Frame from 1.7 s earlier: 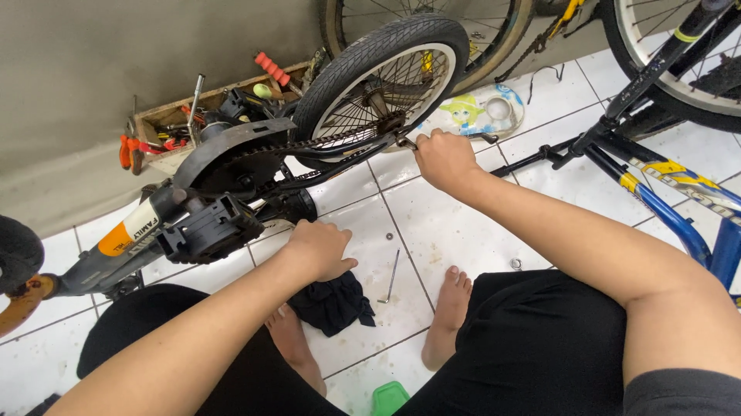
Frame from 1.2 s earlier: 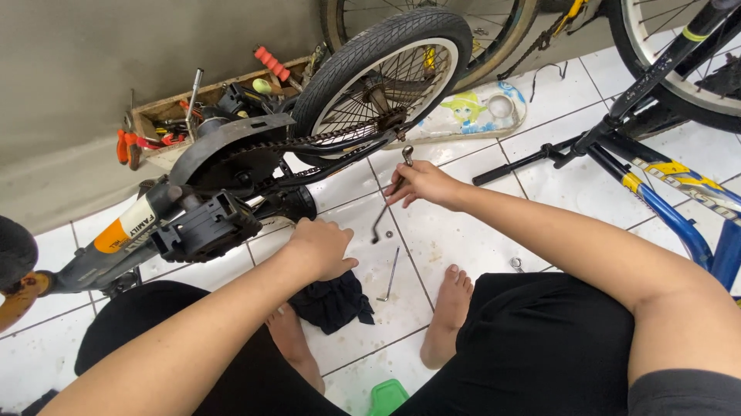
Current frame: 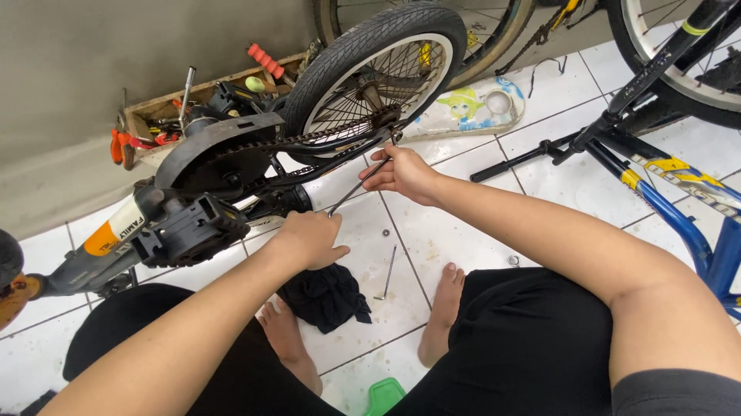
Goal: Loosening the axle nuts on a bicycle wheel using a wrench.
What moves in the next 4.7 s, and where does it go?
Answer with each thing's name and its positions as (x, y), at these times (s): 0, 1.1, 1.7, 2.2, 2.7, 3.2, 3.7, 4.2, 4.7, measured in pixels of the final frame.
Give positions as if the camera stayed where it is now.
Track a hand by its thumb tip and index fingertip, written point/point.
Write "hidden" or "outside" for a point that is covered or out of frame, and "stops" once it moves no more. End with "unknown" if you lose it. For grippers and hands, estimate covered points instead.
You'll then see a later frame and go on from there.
dark metal offset ring wrench: (364, 180) (443, 137) (373, 182) (370, 180) (377, 179) (440, 126) (439, 121) (380, 187) (372, 182)
left hand: (341, 247)/(332, 222) (343, 255)/(342, 226) (343, 257)/(342, 229) (345, 258)/(345, 231) (344, 259)/(345, 232) (345, 258)/(346, 230) (345, 257)/(345, 229) (346, 259)/(347, 235) (348, 261)/(348, 238)
right hand: (390, 143)/(375, 157) (420, 142)/(425, 141) (389, 145)/(377, 168) (384, 140)/(375, 163) (384, 142)/(380, 167) (419, 133)/(420, 133) (426, 135)/(428, 135) (389, 153)/(382, 174) (385, 146)/(375, 166)

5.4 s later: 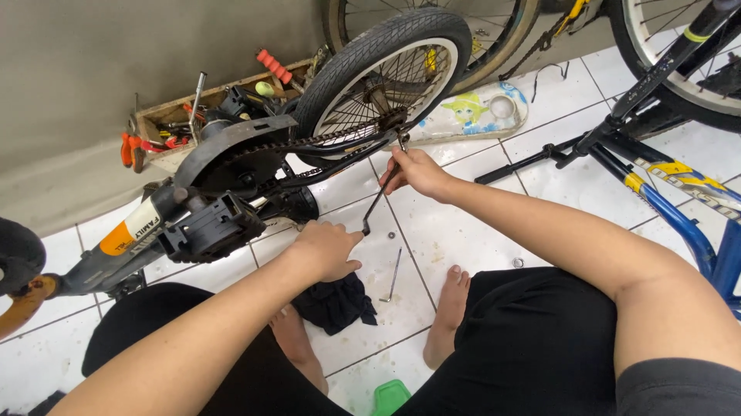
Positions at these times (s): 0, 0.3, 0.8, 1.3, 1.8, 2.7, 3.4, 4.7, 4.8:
dark metal offset ring wrench: (386, 187) (417, 172) (432, 169) (385, 191) (378, 186) (450, 120) (384, 184) (444, 142) (438, 158)
right hand: (396, 146)/(388, 168) (398, 155)/(413, 168) (415, 149)/(429, 163) (399, 150)/(392, 172) (394, 146)/(386, 167) (421, 135)/(429, 133) (398, 151)/(388, 173) (423, 144)/(429, 144) (414, 149)/(425, 151)

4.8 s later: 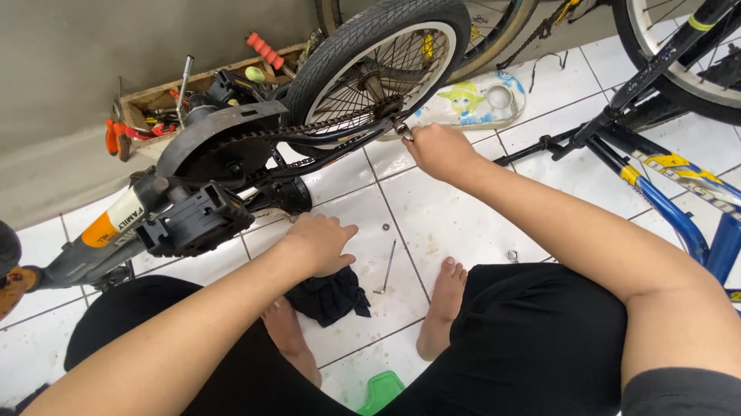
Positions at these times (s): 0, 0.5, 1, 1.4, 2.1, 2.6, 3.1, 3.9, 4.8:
dark metal offset ring wrench: (435, 151) (387, 176) (378, 174) (408, 155) (414, 165) (376, 176) (376, 174) (431, 162) (392, 170)
right hand: (411, 142)/(422, 144) (386, 147)/(383, 171) (391, 137)/(382, 160) (395, 138)/(406, 150) (399, 145)/(414, 164) (391, 136)/(377, 165) (389, 132)/(380, 161) (412, 140)/(431, 157) (390, 134)/(389, 165)

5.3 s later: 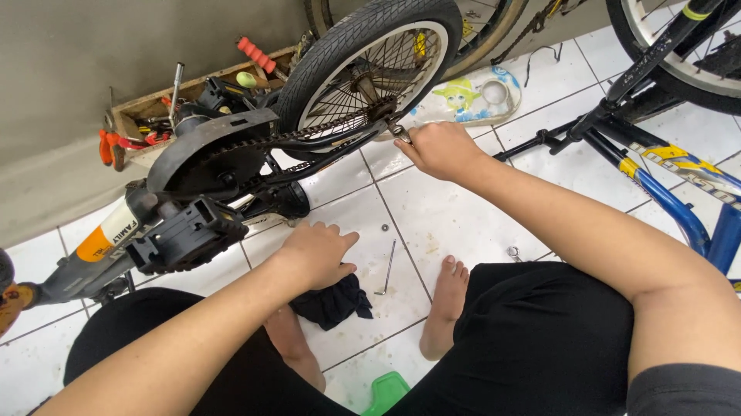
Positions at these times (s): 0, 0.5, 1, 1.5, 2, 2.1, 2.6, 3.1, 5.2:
dark metal offset ring wrench: (432, 148) (384, 181) (389, 168) (438, 131) (409, 166) (397, 178) (381, 172) (367, 177) (390, 173)
left hand: (350, 265)/(350, 237) (349, 264)/(351, 236) (350, 265)/(352, 236) (350, 265)/(351, 236) (352, 262)/(353, 233) (352, 263)/(354, 233) (352, 264)/(353, 234) (352, 265)/(352, 237) (181, 341)/(234, 331)
right hand: (401, 141)/(421, 148) (392, 137)/(384, 169) (387, 137)/(389, 166) (404, 141)/(417, 134) (394, 143)/(406, 168) (390, 145)/(392, 175) (391, 136)/(385, 161) (392, 129)/(381, 147) (405, 140)/(398, 163)

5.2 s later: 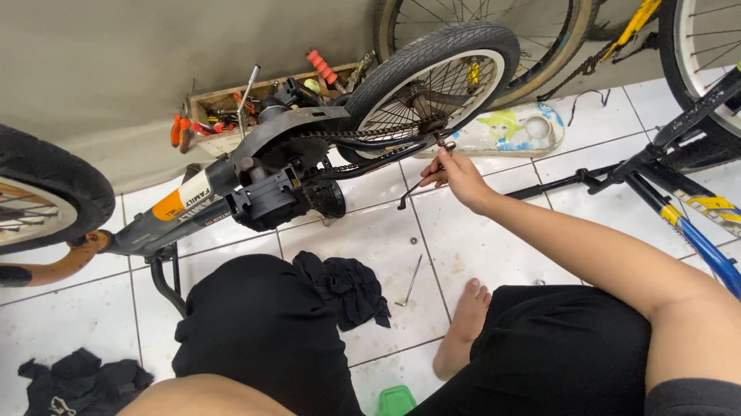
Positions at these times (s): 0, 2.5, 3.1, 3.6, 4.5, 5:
dark metal offset ring wrench: (425, 177) (432, 184) (438, 170) (452, 166) (430, 189) (405, 173)
left hand: (243, 276)/(285, 278) outside/(553, 411) (427, 294)/(423, 269) (418, 287)/(421, 254) (408, 280)/(411, 243) (409, 280)/(412, 245)
right hand: (444, 147)/(434, 168) (443, 152)/(440, 163) (442, 146)/(438, 155) (443, 147)/(448, 156) (439, 154)/(436, 170) (437, 134)/(422, 152)

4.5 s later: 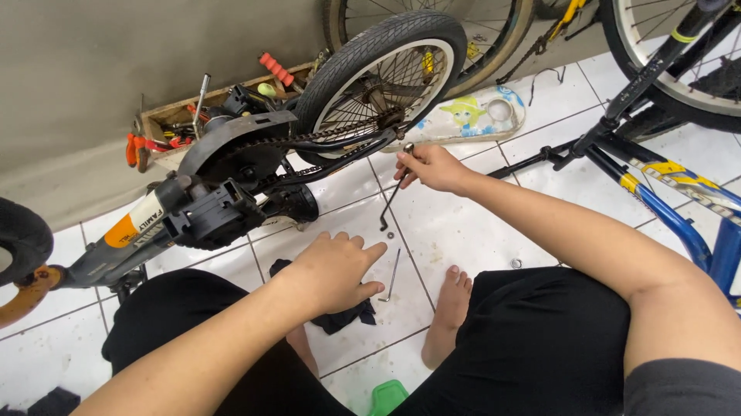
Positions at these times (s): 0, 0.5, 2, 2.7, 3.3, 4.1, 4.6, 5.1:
dark metal offset ring wrench: (396, 188) (370, 174) (417, 176) (380, 174) (440, 126) (439, 144) (387, 187) (382, 172)
right hand: (401, 152)/(400, 169) (397, 133)/(385, 151) (406, 153)/(419, 164) (396, 135)/(390, 153) (413, 133)/(419, 135) (409, 148)/(425, 147) (396, 143)/(392, 165) (396, 134)/(389, 154)

